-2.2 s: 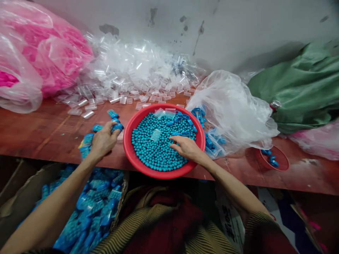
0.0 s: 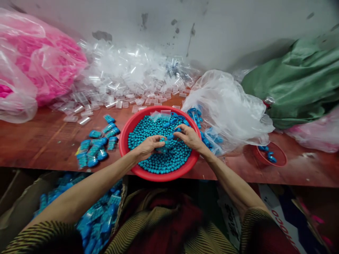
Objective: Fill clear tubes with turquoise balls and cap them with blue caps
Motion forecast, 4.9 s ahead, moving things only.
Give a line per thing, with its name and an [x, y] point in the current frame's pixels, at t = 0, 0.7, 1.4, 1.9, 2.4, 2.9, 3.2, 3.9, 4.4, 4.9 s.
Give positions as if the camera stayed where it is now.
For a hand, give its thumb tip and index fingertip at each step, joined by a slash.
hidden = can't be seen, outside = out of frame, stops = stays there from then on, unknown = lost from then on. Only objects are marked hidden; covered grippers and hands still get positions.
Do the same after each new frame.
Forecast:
clear plastic tube: [162, 145] [160, 145] [157, 146] [158, 147] [158, 146] [159, 147] [160, 147] [160, 146] [159, 148] [111, 132]
blue cap: [171, 136] [165, 141] [166, 142] [164, 143] [162, 144] [160, 144] [162, 145] [161, 144] [159, 146] [112, 129]
left hand: [168, 144]/[167, 140] [165, 144]/[163, 140] [161, 147]/[160, 142] [161, 148]/[161, 143] [161, 147]/[160, 141] [164, 147]/[162, 138] [165, 148]/[164, 141] [166, 148]/[162, 137] [166, 147]/[164, 143] [115, 132]/[114, 125]
right hand: [173, 133]/[173, 131] [171, 143]/[165, 136] [170, 144]/[167, 144] [170, 145]/[167, 147] [168, 145]/[165, 145] [165, 146]/[162, 147] [166, 149]/[163, 151] [161, 152]/[158, 136] [153, 163]/[157, 138] [159, 132]/[155, 125]

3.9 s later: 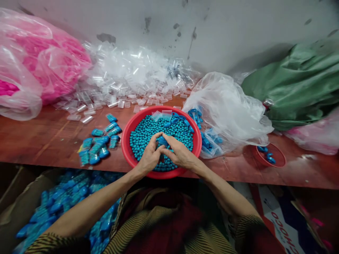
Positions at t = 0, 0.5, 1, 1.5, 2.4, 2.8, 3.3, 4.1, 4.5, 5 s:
clear plastic tube: [162, 144] [160, 146] [113, 130] stops
clear plastic tube: [157, 116] [157, 116] [157, 116] [151, 120] [166, 140] [163, 137] [157, 143] [158, 144] stops
blue cap: [163, 141] [160, 143] [115, 127] [113, 128] hidden hidden hidden hidden hidden hidden
blue cap: hidden hidden hidden hidden [173, 121] [175, 129] [173, 144] [163, 140] [161, 141] [162, 143]
left hand: [167, 145]/[163, 135] [168, 145]/[165, 141] [118, 130]/[116, 123] [140, 129]/[138, 121] [172, 142]/[172, 140] [167, 138]/[164, 136] [162, 141]/[159, 138] [165, 145]/[163, 140] [164, 146]/[162, 134] [164, 148]/[164, 139]
right hand: [162, 150]/[160, 134] [155, 160]/[159, 137] [160, 131]/[157, 124] [149, 121]/[147, 119] [174, 125]/[170, 118] [172, 132]/[172, 128] [171, 151]/[173, 144] [166, 143]/[159, 139] [165, 142]/[165, 144] [166, 146]/[165, 148]

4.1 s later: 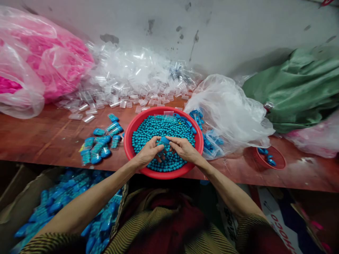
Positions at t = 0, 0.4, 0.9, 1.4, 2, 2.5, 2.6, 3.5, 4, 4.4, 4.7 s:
clear plastic tube: [161, 144] [161, 144] [162, 146] [162, 146] [162, 144] [159, 146] [159, 146] [117, 126] [122, 128] stops
blue cap: [165, 140] [164, 141] [164, 143] [164, 144] [164, 142] [159, 144] [159, 145] [119, 125] [126, 126] stops
left hand: [168, 145]/[165, 141] [167, 146]/[164, 135] [167, 148]/[167, 140] [166, 149]/[166, 143] [167, 146]/[164, 135] [168, 146]/[165, 143] [167, 146]/[164, 144] [124, 125]/[123, 120] [159, 120]/[163, 118] [158, 128]/[159, 123] [166, 136]/[169, 129]
right hand: [169, 143]/[162, 140] [168, 143]/[167, 145] [169, 146]/[167, 148] [169, 150]/[166, 152] [161, 152]/[159, 139] [156, 161]/[157, 139] [154, 161]/[156, 139] [181, 137]/[180, 136] [169, 123]/[167, 120] [172, 131]/[169, 125] [171, 137]/[169, 136]

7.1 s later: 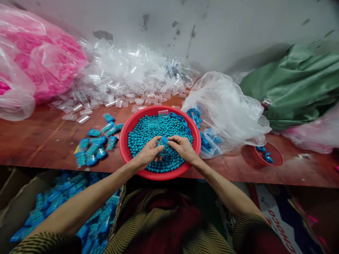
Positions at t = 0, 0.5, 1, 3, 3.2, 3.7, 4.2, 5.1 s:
clear plastic tube: [161, 144] [161, 145] [160, 146] [108, 128] stops
clear plastic tube: [153, 124] [153, 124] [153, 124] [152, 125] [154, 125] [154, 139] [170, 138] [157, 146]
blue cap: [164, 140] [164, 143] [161, 143] [111, 125] hidden hidden hidden hidden
blue cap: hidden hidden hidden hidden hidden hidden [186, 125] [172, 134]
left hand: [167, 146]/[165, 139] [168, 148]/[166, 137] [166, 146]/[164, 141] [111, 130]/[104, 121] [123, 130]/[124, 124] [156, 137]/[156, 135] [177, 139]/[171, 140] [163, 142]/[160, 141]
right hand: [167, 142]/[164, 140] [169, 146]/[164, 148] [167, 147]/[162, 149] [156, 131]/[153, 124] [156, 128]/[154, 129] [156, 141]/[154, 144] [186, 129]/[183, 127] [173, 136]/[170, 134]

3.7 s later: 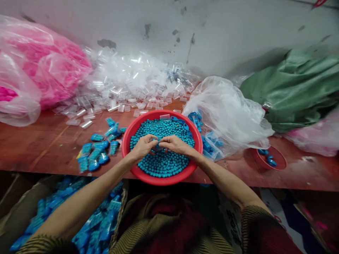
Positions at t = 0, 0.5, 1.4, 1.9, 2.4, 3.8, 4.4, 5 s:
clear plastic tube: [157, 143] [173, 142] [160, 151] [158, 151] [151, 151] [160, 148] [160, 150] [160, 147]
blue cap: hidden [188, 129] [174, 138] [175, 137] [168, 145] [164, 146] [163, 148] [162, 146]
left hand: [159, 141]/[159, 140] [180, 143]/[174, 144] [166, 146]/[163, 146] [165, 147]/[162, 146] [158, 147]/[155, 145] [164, 152]/[165, 140] [164, 149]/[165, 144] [165, 149]/[163, 142]
right hand: [159, 146]/[157, 148] [189, 132]/[185, 131] [176, 140]/[173, 138] [176, 142]/[171, 135] [178, 151]/[163, 151] [166, 144]/[168, 144] [163, 145]/[167, 149] [166, 143]/[164, 137]

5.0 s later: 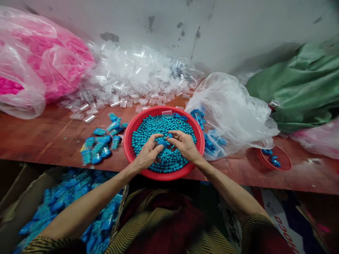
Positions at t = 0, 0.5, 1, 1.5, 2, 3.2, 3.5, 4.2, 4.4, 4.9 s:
clear plastic tube: [160, 143] [159, 144] [149, 141] [109, 126] [113, 126] stops
clear plastic tube: hidden hidden hidden hidden [154, 130] [158, 146] [156, 151] [161, 143] [158, 146] [158, 146]
blue cap: [163, 142] [161, 141] [151, 139] [114, 123] hidden hidden hidden hidden hidden hidden
blue cap: hidden hidden hidden hidden hidden hidden hidden hidden [177, 116] [172, 137]
left hand: [166, 145]/[164, 138] [165, 143]/[163, 138] [152, 141]/[152, 138] [110, 126]/[109, 119] [149, 132]/[150, 129] [153, 147]/[159, 144] [150, 154]/[160, 151] [162, 144]/[159, 144] [163, 144]/[160, 145] [163, 143]/[162, 142]
right hand: [167, 139]/[165, 133] [155, 159]/[158, 136] [154, 158]/[154, 138] [158, 121]/[156, 121] [160, 133]/[160, 131] [164, 153]/[160, 151] [159, 158]/[162, 157] [166, 148]/[164, 152] [178, 121]/[175, 121] [176, 138]/[175, 138]

